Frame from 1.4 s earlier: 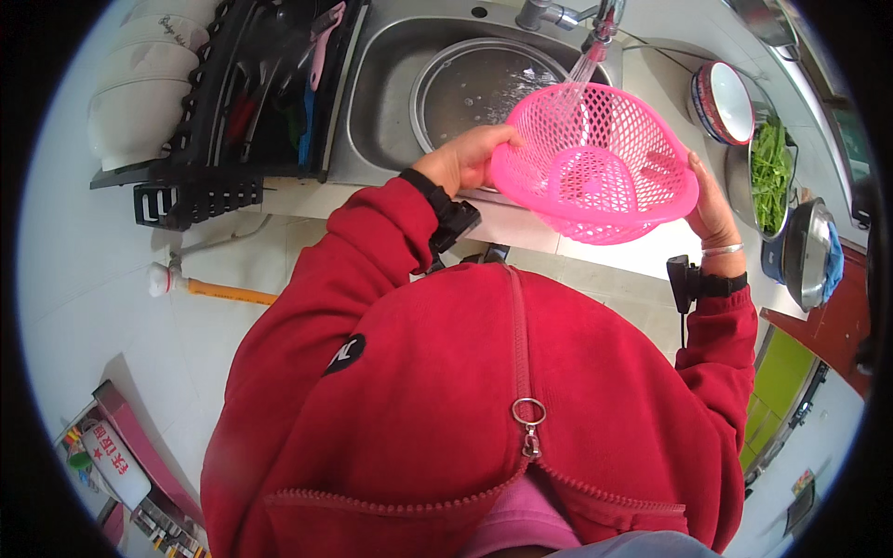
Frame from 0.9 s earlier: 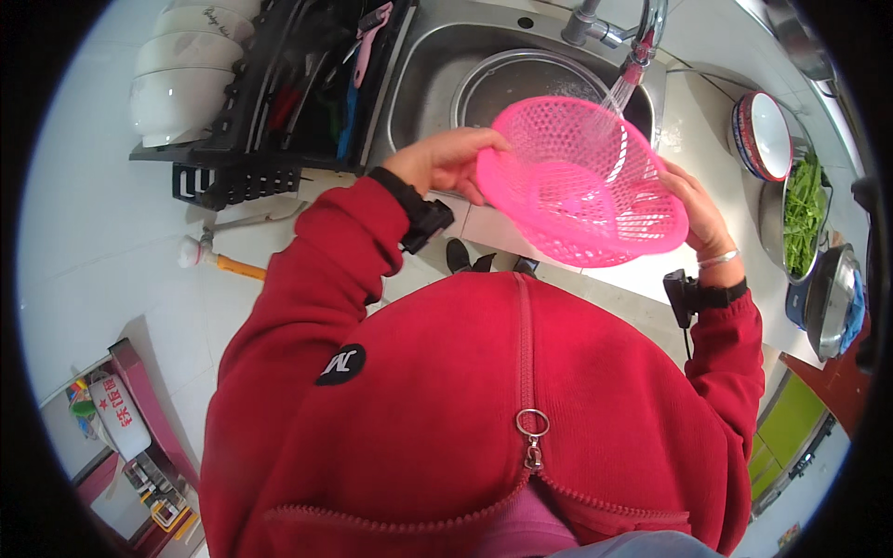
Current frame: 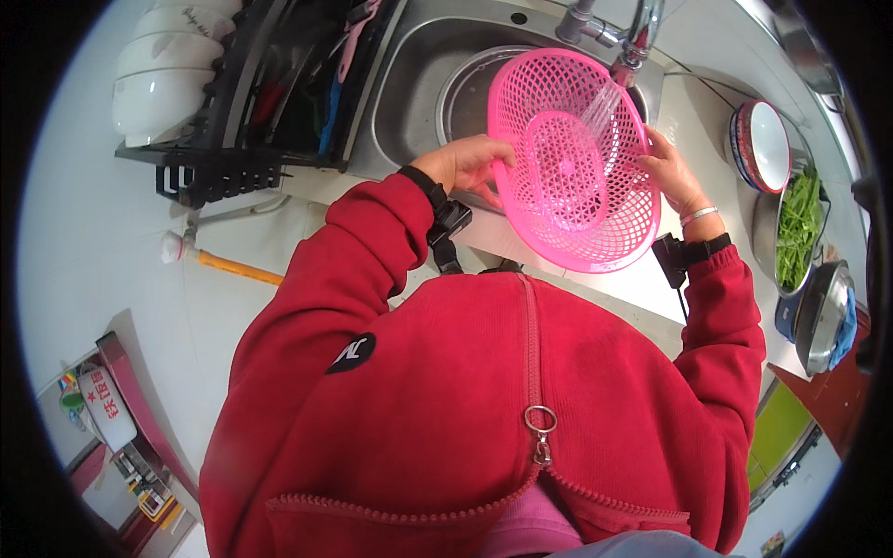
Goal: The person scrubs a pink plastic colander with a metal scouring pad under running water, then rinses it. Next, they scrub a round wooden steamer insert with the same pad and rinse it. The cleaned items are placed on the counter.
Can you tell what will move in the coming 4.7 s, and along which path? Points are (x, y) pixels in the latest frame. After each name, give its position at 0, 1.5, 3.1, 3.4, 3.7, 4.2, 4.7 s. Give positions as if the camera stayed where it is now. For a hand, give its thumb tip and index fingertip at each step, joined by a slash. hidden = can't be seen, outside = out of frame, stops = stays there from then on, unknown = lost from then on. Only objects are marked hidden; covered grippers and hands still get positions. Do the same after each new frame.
pink plastic colander: (572, 160) (584, 110) (517, 54) (543, 63) (568, 60) (556, 81) (597, 95)
left hand: (515, 163)/(530, 154) (555, 148)/(565, 144) (506, 110)/(502, 83) (533, 106)/(529, 100) (596, 125)/(587, 140) (582, 102)/(582, 102) (513, 110)/(517, 90)
right hand: (636, 158)/(632, 128) (675, 154)/(664, 141) (592, 117)/(588, 112) (606, 141)/(615, 113) (611, 137)/(621, 118) (633, 157)/(633, 137) (665, 163)/(665, 150)

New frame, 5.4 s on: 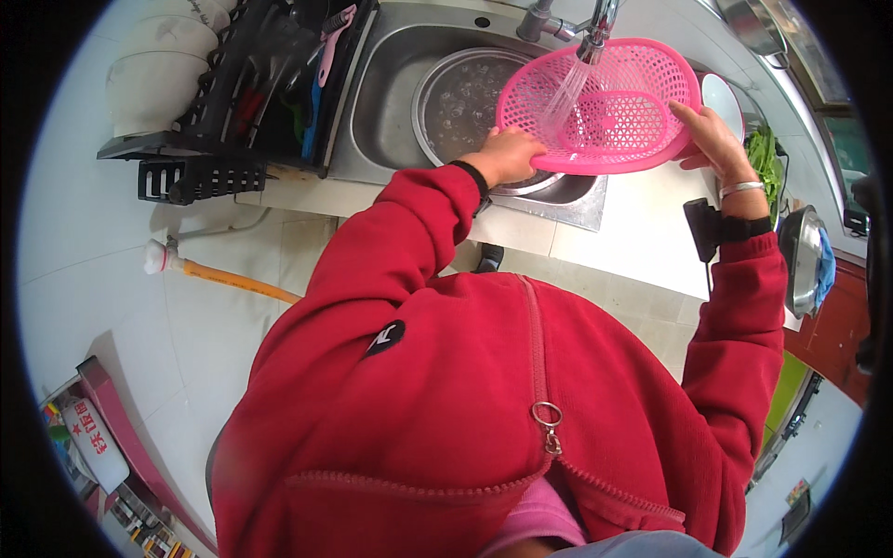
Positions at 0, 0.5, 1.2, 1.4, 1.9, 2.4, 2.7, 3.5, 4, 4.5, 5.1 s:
pink plastic colander: (600, 109) (557, 139) (651, 53) (633, 46) (563, 33) (488, 78) (578, 184) (591, 201) (693, 194) (524, 107) (588, 119)
chrome faucet lever handle: (576, 29) (576, 29) (576, 29) (574, 29) (548, 31) (532, 19) stops
left hand: (530, 171)/(541, 153) (496, 158)/(464, 137) (481, 102)/(445, 100) (470, 89)/(435, 95) (414, 74)/(405, 89) (363, 86)/(379, 83) (434, 133)/(443, 104) unknown
right hand: (673, 100)/(670, 121) (656, 131)/(641, 149) (574, 54)/(581, 49) (573, 33)/(578, 28) (558, 28)/(559, 18) (515, 164)/(515, 108) (481, 157)/(508, 101) (633, 209)/(646, 177) (659, 178)/(669, 155) (591, 149)/(600, 122) (600, 203)/(604, 198)

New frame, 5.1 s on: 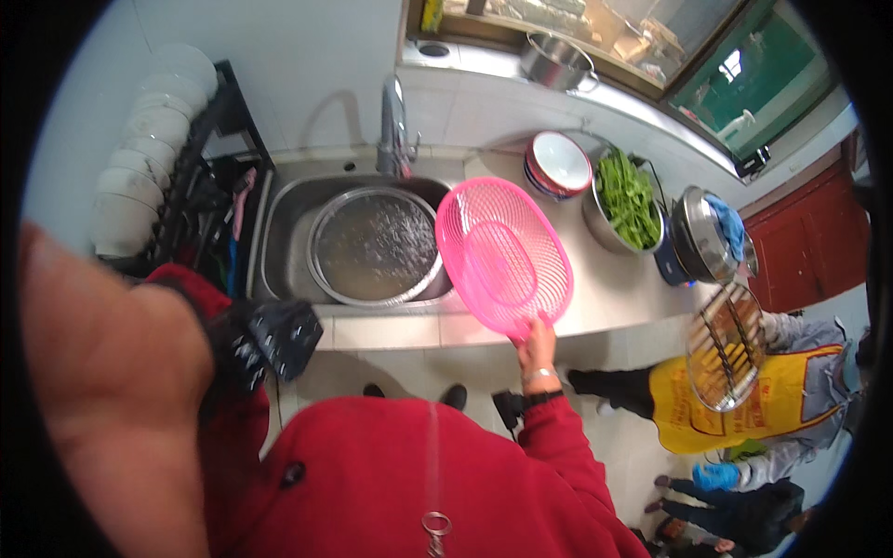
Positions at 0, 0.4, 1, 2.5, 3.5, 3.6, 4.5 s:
pink plastic colander: (504, 257) (548, 267) (619, 322) (615, 287) stops
round slatted wooden steamer insert: (726, 346) (726, 346) (734, 293) (348, 270) (384, 236) (383, 240) (356, 238)
metal scouring pad: hidden hidden hidden (440, 270) (399, 242) (413, 252) (435, 269)
left hand: (152, 281)/(99, 182) (491, 342)/(495, 316) (564, 302)/(566, 289) (315, 356)/(308, 347) (357, 313)/(360, 296) (356, 313)/(358, 294) (343, 310)/(327, 279)
right hand: (532, 316)/(533, 309) (547, 322)/(544, 316) (606, 344)/(600, 341) (455, 282)/(438, 272) (409, 264)/(393, 240) (415, 266)/(402, 239) (438, 276)/(426, 267)

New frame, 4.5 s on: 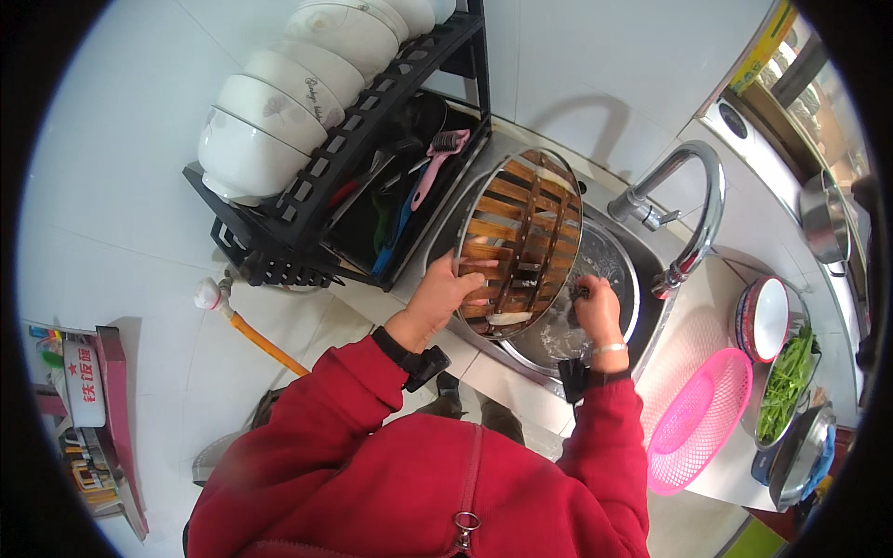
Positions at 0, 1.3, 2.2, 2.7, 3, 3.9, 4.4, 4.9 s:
round slatted wooden steamer insert: (519, 244) (543, 275) (557, 256) (545, 263) (522, 269) (490, 230) (531, 247) (531, 267)
metal scouring pad: (580, 292) (586, 193) (504, 226) (536, 197) (583, 184) (598, 279) (503, 248) (568, 211)
left hand: (481, 277)/(485, 243) (492, 304)/(517, 272) (502, 281)/(505, 269) (499, 281)/(497, 274) (479, 287)/(484, 272) (429, 247)/(434, 227) (478, 258)/(485, 237) (492, 275)/(497, 261)
right hand: (578, 299)/(574, 285) (593, 209)/(594, 196) (533, 248)/(523, 226) (545, 222)/(541, 215) (594, 206)/(585, 186) (589, 295)/(597, 283) (536, 271)/(532, 239) (576, 229)/(576, 203)

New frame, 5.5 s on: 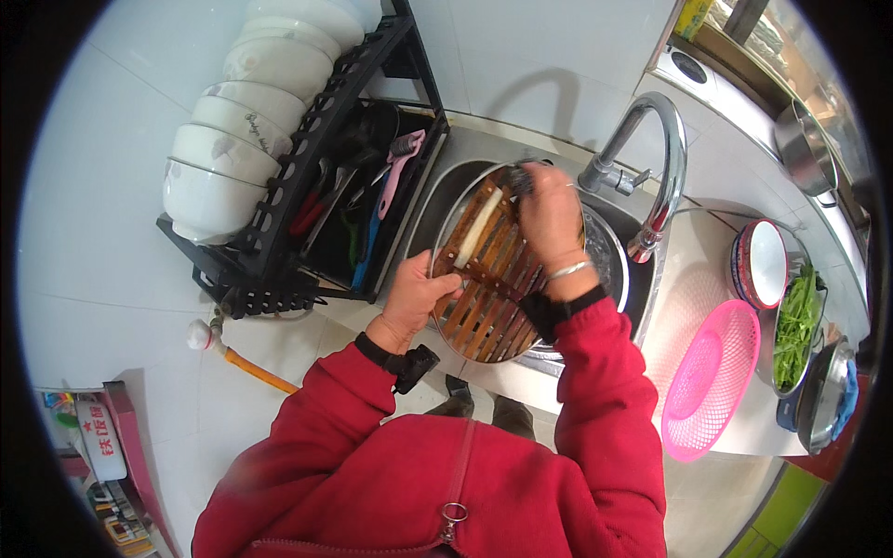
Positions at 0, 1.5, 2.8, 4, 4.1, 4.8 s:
round slatted wooden steamer insert: (502, 262) (464, 287) (477, 257) (463, 250) (465, 250) (486, 254)
metal scouring pad: (519, 181) (574, 257) (516, 219) (558, 275) (553, 263) (490, 193)
left hand: (460, 277)/(466, 258) (424, 319)/(427, 274) (446, 317)/(449, 265) (431, 306)/(431, 259) (432, 306)/(431, 259) (450, 309)/(460, 264)
right hand: (538, 191)/(534, 167) (572, 268)/(567, 251) (523, 228)/(524, 206) (560, 283)/(555, 273) (557, 268)/(552, 254) (500, 208)/(501, 187)

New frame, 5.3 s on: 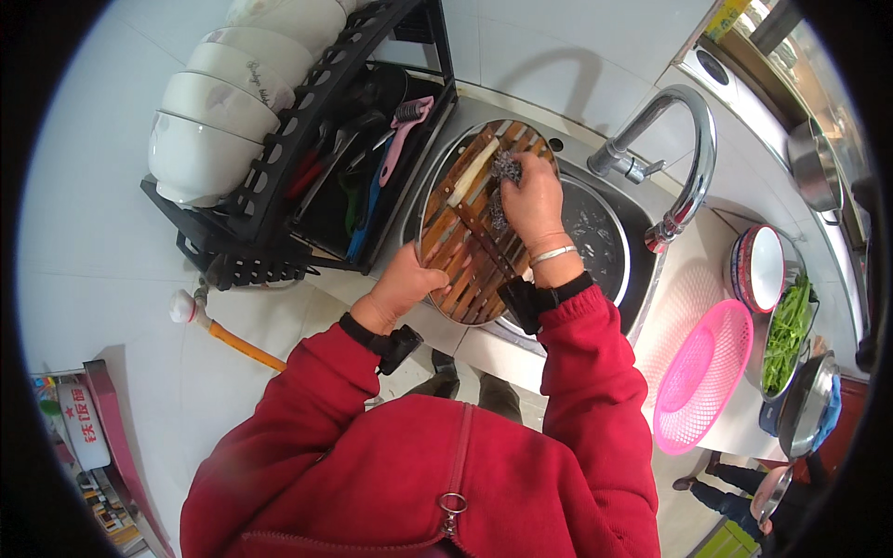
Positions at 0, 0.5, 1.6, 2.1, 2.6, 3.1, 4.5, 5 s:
round slatted wooden steamer insert: (488, 222) (460, 201) (504, 202) (505, 204) (501, 219) (458, 194) (467, 193) (489, 196)
metal scouring pad: (505, 170) (556, 281) hidden hidden (532, 194) (583, 239) (564, 252) (548, 235)
left hand: (448, 273)/(461, 241) (420, 261)/(422, 211) (457, 274)/(463, 221) (458, 274)/(463, 222) (453, 281)/(468, 242) (424, 265)/(421, 221) (425, 245)/(425, 213) (448, 250)/(448, 211)
right hand: (515, 185)/(520, 167) (563, 283)/(562, 282) (514, 285)/(499, 223) (515, 287)/(506, 223) (545, 215)/(547, 183) (579, 248)/(578, 240) (565, 264)/(560, 254) (550, 244)/(554, 226)

